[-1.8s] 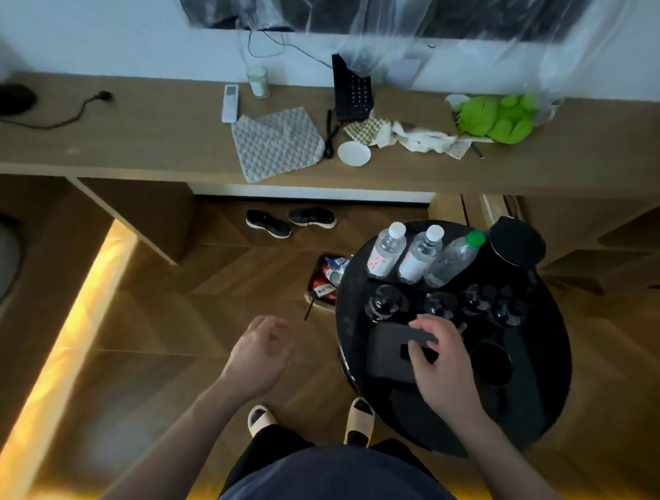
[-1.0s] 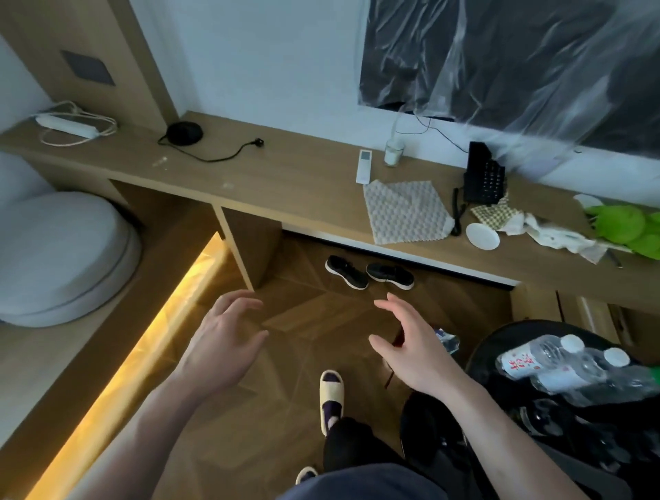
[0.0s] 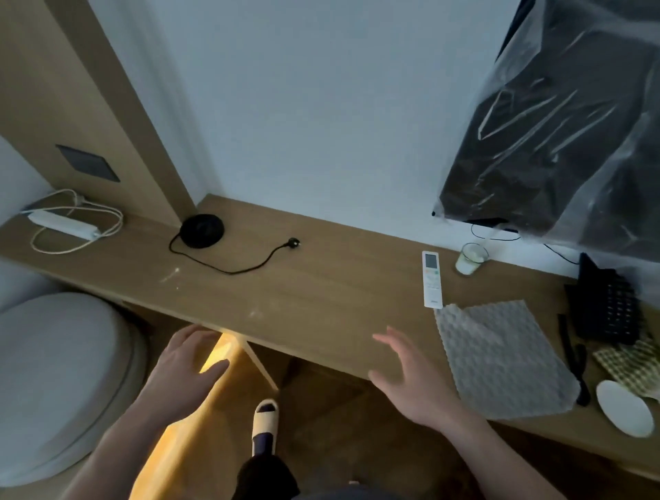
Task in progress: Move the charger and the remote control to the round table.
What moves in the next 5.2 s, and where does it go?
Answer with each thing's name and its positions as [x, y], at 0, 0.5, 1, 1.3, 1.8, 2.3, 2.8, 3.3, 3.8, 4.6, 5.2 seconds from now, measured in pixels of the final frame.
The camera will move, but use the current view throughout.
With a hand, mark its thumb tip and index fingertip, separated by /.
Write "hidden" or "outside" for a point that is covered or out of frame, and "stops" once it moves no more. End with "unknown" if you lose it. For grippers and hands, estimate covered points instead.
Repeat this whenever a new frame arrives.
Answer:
black round charger base with cord: [202, 230] [202, 230] [202, 230] [212, 228] [223, 221] [258, 240] [273, 249] [274, 245] [297, 246] [314, 239] [339, 278]
left hand: [227, 363]/[218, 337] [203, 269]/[204, 261] [195, 265]/[198, 262] [202, 223]/[210, 215] [225, 160]/[238, 148] [257, 203]/[259, 192] [282, 271]/[284, 253] [259, 218]/[267, 219] [263, 203]/[283, 213] [303, 203]/[309, 209] [341, 242]/[337, 246]
right hand: [369, 369]/[371, 332] [302, 301]/[318, 276] [296, 296]/[321, 275] [288, 273]/[307, 254] [235, 195]/[268, 172] [278, 160]/[278, 175] [275, 132]/[270, 146] [315, 225]/[310, 236] [286, 243]/[284, 246] [368, 295]/[377, 293] [422, 298]/[437, 289]

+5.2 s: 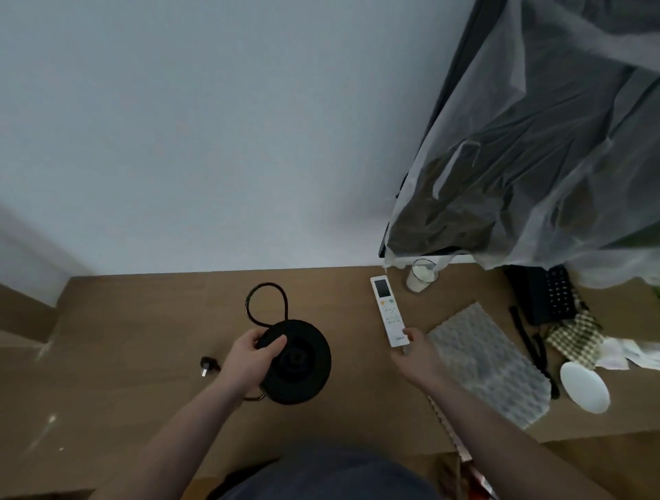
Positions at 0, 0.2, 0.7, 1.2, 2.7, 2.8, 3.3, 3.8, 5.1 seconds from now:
black round charger base with cord: [293, 361] [291, 371] [295, 380] [297, 374] outside outside outside outside hidden
white remote control: [390, 310] [389, 310] [387, 309] [380, 332] outside outside outside outside outside
left hand: [285, 334]/[280, 335] [282, 345]/[278, 346] [284, 354]/[280, 354] [286, 350]/[282, 349] outside outside outside outside unknown
right hand: [392, 353]/[403, 330] [384, 345]/[398, 320] [391, 342]/[404, 333] [400, 356]/[398, 355] outside outside outside outside outside

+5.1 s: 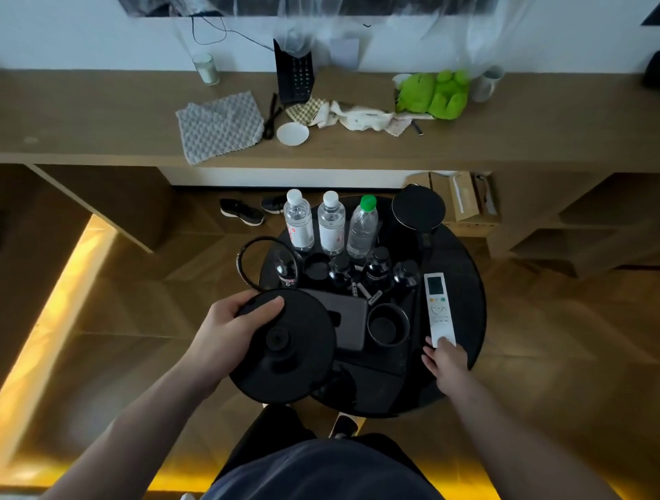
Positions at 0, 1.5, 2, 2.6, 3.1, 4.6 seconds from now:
black round charger base with cord: [282, 344] [410, 389] [517, 341] [511, 281] [497, 296] [395, 334]
left hand: [285, 297]/[287, 305] [410, 331]/[412, 341] [368, 303]/[372, 303] [404, 299]/[404, 293] [401, 315]/[401, 310] [155, 353]/[149, 310]
right hand: [440, 340]/[441, 340] [432, 387]/[411, 363] [520, 344]/[501, 343] [509, 281]/[490, 282] [486, 300]/[493, 305] [246, 312]/[245, 268]

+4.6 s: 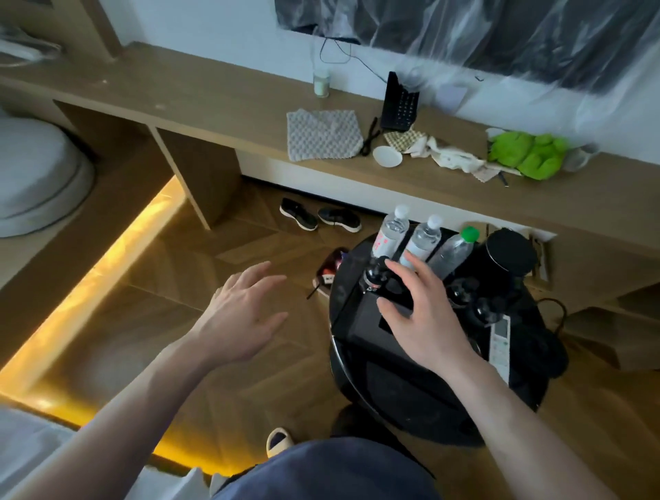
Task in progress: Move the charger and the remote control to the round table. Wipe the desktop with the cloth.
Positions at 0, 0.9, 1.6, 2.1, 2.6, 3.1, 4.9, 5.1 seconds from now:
gray quilted cloth: [324, 134] [324, 134] [324, 134] [324, 134] [315, 133] [244, 119] [133, 107] [130, 99]
left hand: [292, 311]/[288, 273] [204, 157]/[198, 137] [185, 106]/[185, 94] [183, 98]/[186, 90] [172, 86]/[175, 83] [125, 81]/[135, 78] [63, 89]/[73, 84] [70, 78]/[85, 70]
right hand: [380, 297]/[385, 259] [261, 174]/[271, 158] [259, 124]/[276, 118] [277, 121]/[295, 117] [271, 128]/[293, 126] [198, 116]/[218, 118] [123, 89]/[133, 99] [118, 83]/[129, 90]

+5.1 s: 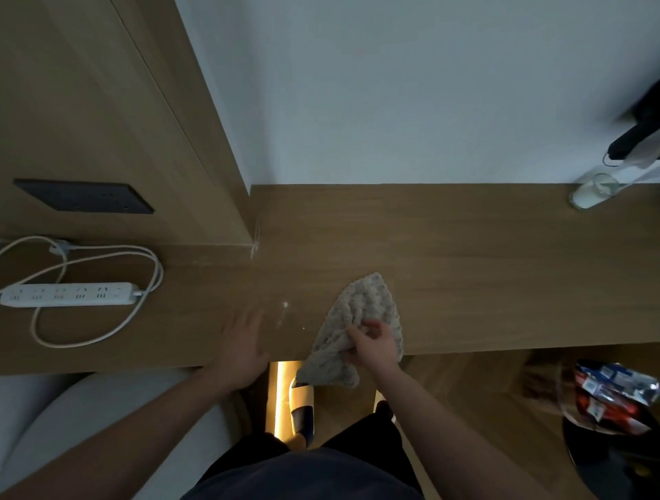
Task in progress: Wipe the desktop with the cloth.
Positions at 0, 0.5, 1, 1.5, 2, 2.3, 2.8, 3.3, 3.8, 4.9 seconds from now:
gray quilted cloth: [354, 328] [362, 321] [307, 299] [240, 329] [353, 300] [429, 289] [420, 289] [368, 301] [554, 316] [589, 267]
left hand: [267, 351]/[264, 311] [355, 375]/[364, 342] [290, 343]/[298, 294] [300, 365]/[270, 320] [417, 328]/[380, 296] [473, 319]/[452, 292] [334, 355]/[321, 323] [334, 368]/[320, 322] [385, 340]/[362, 299] [405, 334]/[370, 304]
right hand: [350, 324]/[362, 322] [421, 373]/[426, 356] [411, 353]/[416, 339] [412, 373]/[427, 336] [457, 374]/[467, 338] [506, 364]/[515, 328] [414, 328]/[415, 284] [359, 347]/[364, 303] [530, 337]/[544, 322] [611, 292]/[607, 271]

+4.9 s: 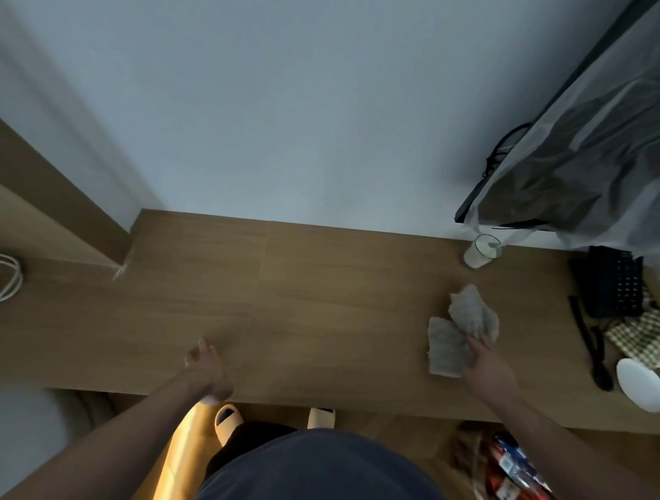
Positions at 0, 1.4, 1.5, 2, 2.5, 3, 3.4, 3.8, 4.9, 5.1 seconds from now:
gray quilted cloth: [463, 330] [156, 321] [140, 318] [166, 314] [94, 289] [147, 235] [130, 264] [90, 284] [218, 323] [276, 329]
left hand: [228, 378]/[207, 341] [97, 362]/[123, 358] [84, 363]/[121, 341] [152, 348]/[176, 312] [102, 298]/[101, 298] [159, 256]/[157, 229] [128, 300]/[137, 267] [86, 319]/[87, 289] [132, 322]/[142, 300] [134, 330]/[151, 308]
right hand: [461, 360]/[468, 337] [144, 358]/[156, 327] [143, 359]/[149, 329] [233, 371]/[248, 344] [233, 379]/[251, 352] [246, 382]/[265, 346] [229, 364]/[250, 328] [236, 378]/[256, 345] [201, 372]/[225, 339] [245, 366]/[278, 343]

